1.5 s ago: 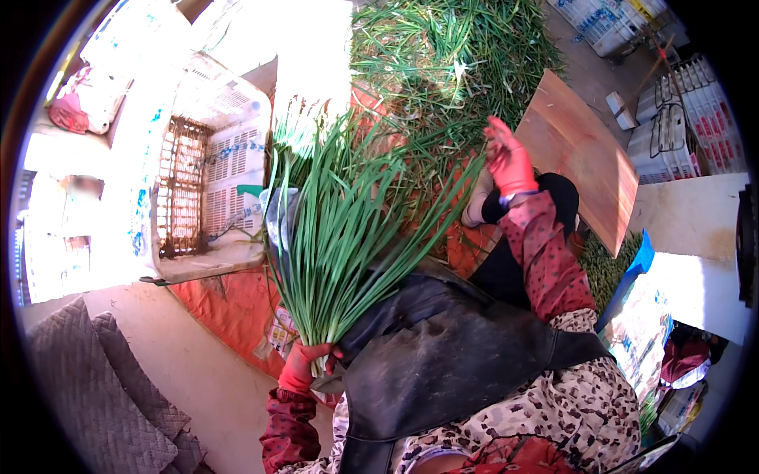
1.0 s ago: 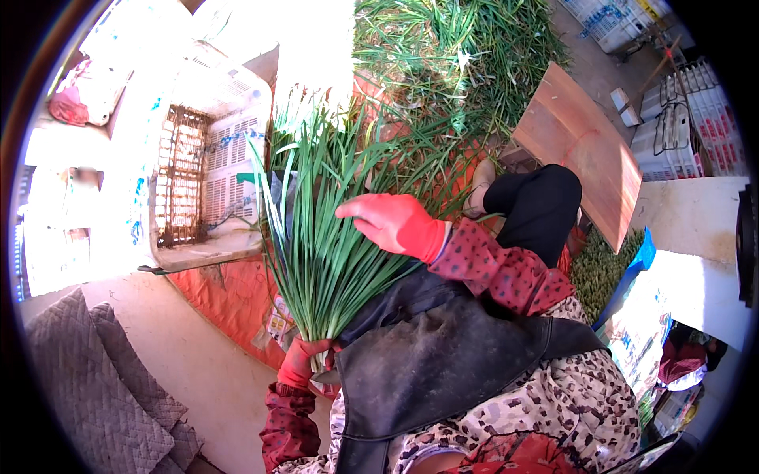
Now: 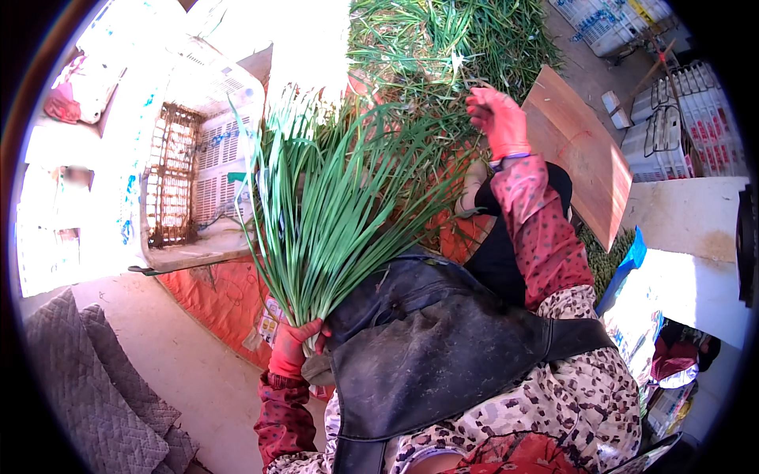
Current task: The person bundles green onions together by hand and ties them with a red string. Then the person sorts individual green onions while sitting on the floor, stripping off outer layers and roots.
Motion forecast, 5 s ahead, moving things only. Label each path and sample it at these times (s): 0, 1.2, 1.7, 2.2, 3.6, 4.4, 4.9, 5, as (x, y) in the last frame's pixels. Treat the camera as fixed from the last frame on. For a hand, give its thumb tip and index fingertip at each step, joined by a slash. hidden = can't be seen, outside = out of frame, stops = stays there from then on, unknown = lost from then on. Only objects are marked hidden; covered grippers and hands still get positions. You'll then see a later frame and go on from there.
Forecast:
large bunch of green onions: (318, 228) (327, 227) (318, 228) (320, 221) (661, 161) (571, 148) (584, 162) (584, 162)
small bunch of green onions: hidden hidden hidden hidden hidden hidden (392, 137) (373, 144)
left hand: (319, 320)/(319, 309) (330, 313)/(330, 307) (325, 314)/(327, 306) (321, 319)/(322, 314) (435, 183)/(428, 204) (629, 304)/(636, 281) (290, 138)/(302, 140) (299, 150)/(307, 153)
right hand: (489, 89)/(475, 90) (442, 115)/(433, 122) (408, 182)/(399, 191) (354, 285)/(325, 267) (645, 160)/(652, 129) (562, 156)/(573, 143) (410, 140)/(409, 138) (383, 148)/(384, 142)

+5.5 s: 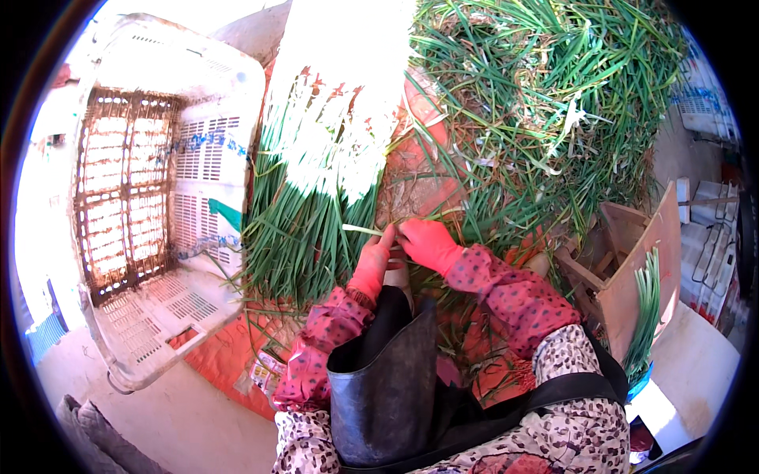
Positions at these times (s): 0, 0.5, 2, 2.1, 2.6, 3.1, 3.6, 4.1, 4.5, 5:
small bunch of green onions: (391, 235) (307, 210) (329, 227) (335, 234) (396, 239) (374, 258) (384, 251) (350, 253) (364, 213) (286, 242)
left hand: (392, 229)/(400, 235) (326, 194)/(308, 197) (340, 203)/(348, 207) (347, 206)/(352, 210) (414, 239)/(412, 227) (388, 253)/(392, 248) (402, 248)/(401, 238) (368, 249)/(372, 253) (388, 211)/(387, 190) (281, 234)/(299, 214)
right hand: (399, 240)/(402, 232) (456, 233)/(459, 225) (413, 199)/(409, 195) (423, 219)/(420, 216) (416, 214)/(414, 206) (529, 188)/(541, 180) (401, 228)/(399, 228) (411, 140)/(416, 143) (440, 151)/(444, 148) (402, 132)/(418, 132)

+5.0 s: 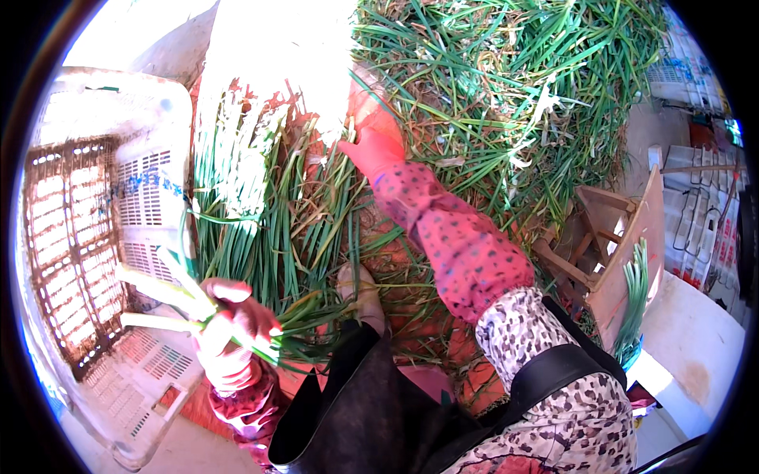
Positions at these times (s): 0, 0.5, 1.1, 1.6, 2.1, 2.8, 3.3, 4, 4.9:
small bunch of green onions: (231, 322) (306, 236) (339, 247) (342, 246) (348, 312) (312, 252) (312, 245) (316, 266) (339, 255)
left hand: (223, 314)/(236, 285) (332, 222)/(328, 203) (362, 229)/(368, 214) (359, 233)/(358, 214) (376, 321)/(387, 300) (328, 237)/(329, 230) (326, 218)/(318, 213) (327, 255)/(330, 240) (361, 243)/(362, 227)
right hand: (344, 141)/(363, 138) (422, 113)/(424, 119) (365, 183)/(347, 183) (345, 204)/(348, 190) (411, 214)/(391, 183) (341, 154)/(353, 158) (328, 177)/(346, 173) (441, 166)/(432, 164) (369, 223)/(381, 224)

